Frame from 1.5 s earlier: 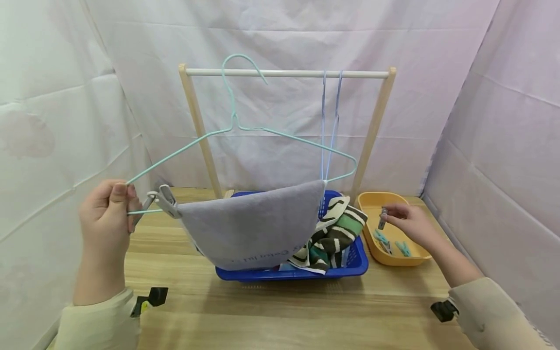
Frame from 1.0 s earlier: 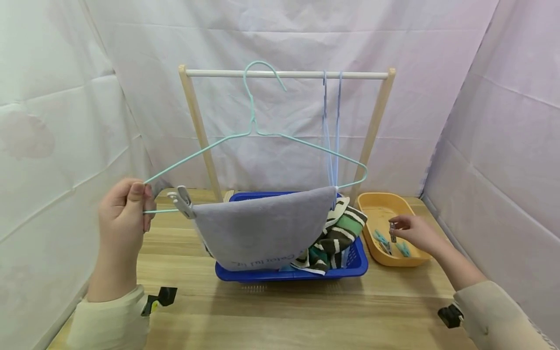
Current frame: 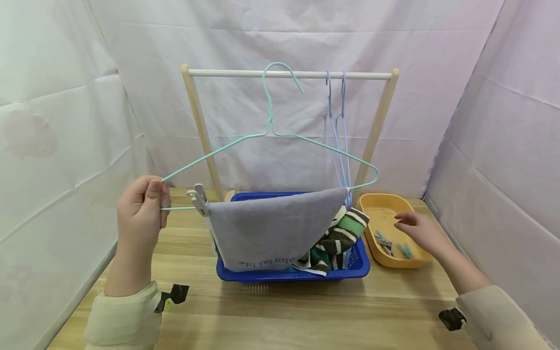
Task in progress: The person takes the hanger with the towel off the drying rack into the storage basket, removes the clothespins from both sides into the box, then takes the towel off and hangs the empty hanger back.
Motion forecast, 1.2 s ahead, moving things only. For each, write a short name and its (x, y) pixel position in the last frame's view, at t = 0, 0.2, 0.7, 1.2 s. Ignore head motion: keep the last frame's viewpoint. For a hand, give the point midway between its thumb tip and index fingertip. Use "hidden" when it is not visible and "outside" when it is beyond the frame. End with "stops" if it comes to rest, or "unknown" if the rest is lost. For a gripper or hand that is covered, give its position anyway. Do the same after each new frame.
right hand: (396, 222) (389, 217) (371, 220) unknown

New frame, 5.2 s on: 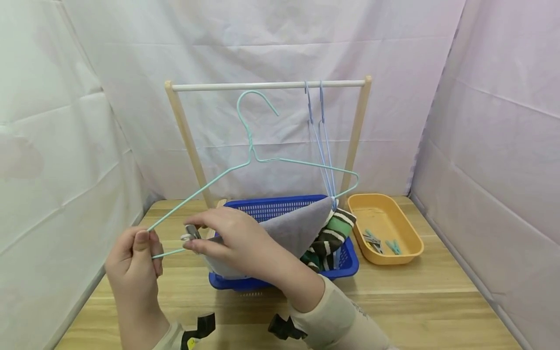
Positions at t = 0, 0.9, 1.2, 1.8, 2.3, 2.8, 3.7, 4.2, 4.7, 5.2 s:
mint green wire hanger: (253, 159) (256, 161) (257, 161) (257, 162) (256, 162) (254, 161) (237, 154) (223, 145) (216, 139) (208, 139)
gray printed towel: (282, 233) (283, 233) (283, 233) (286, 234) (247, 252) (251, 249) (255, 239) (251, 228) (251, 224) (246, 221)
gray clothespin: (192, 234) (200, 240) (204, 237) (209, 228) (215, 219) (229, 218) (306, 202) (344, 197) (362, 205) (378, 216)
left hand: (148, 236) (150, 238) (151, 237) (151, 239) (151, 238) (148, 239) (139, 238) (132, 235) stops
right hand: (182, 237) (194, 237) (197, 233) (206, 222) (213, 213) (229, 210) (312, 197) (354, 189) (372, 199) (387, 210)

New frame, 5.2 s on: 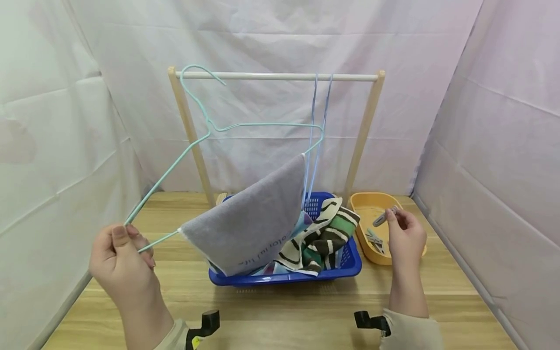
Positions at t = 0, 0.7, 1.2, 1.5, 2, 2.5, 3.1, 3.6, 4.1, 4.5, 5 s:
mint green wire hanger: (213, 131) (212, 134) (214, 137) (214, 136) (215, 136) (216, 134) (215, 131) (220, 117) (229, 114) (228, 117) (232, 119)
gray printed towel: (249, 219) (248, 220) (249, 219) (250, 219) (249, 219) (249, 220) (249, 219) (243, 210) (248, 205) stops
gray clothespin: (384, 217) (394, 230) (391, 241) (385, 247) stops
left hand: (125, 229) (128, 229) (128, 230) (128, 230) (128, 231) (124, 230) (122, 226) (126, 207) (141, 200) (141, 203) (142, 207)
right hand: (393, 211) (402, 223) (399, 232) (400, 232) (401, 222) (382, 212) (344, 205) (313, 196) (282, 197) (276, 195) (261, 187)

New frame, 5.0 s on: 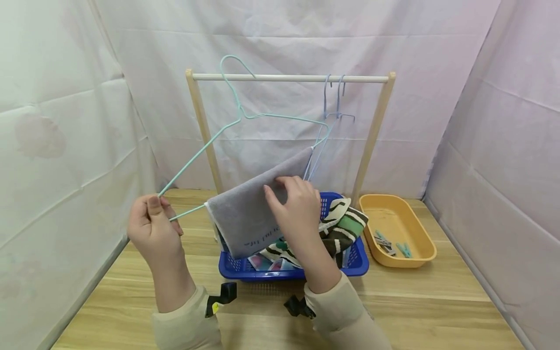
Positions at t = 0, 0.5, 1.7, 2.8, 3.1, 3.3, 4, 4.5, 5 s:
mint green wire hanger: (243, 119) (244, 122) (239, 123) (234, 127) (233, 126) (229, 125) (224, 128) (217, 125) (217, 129)
left hand: (159, 199) (159, 204) (158, 205) (173, 218) (174, 218) (171, 217) (165, 214) (163, 211) (163, 210)
right hand: (269, 185) (262, 185) (264, 190) (262, 191) (262, 191) (261, 190) (264, 197) (270, 200) (275, 205)

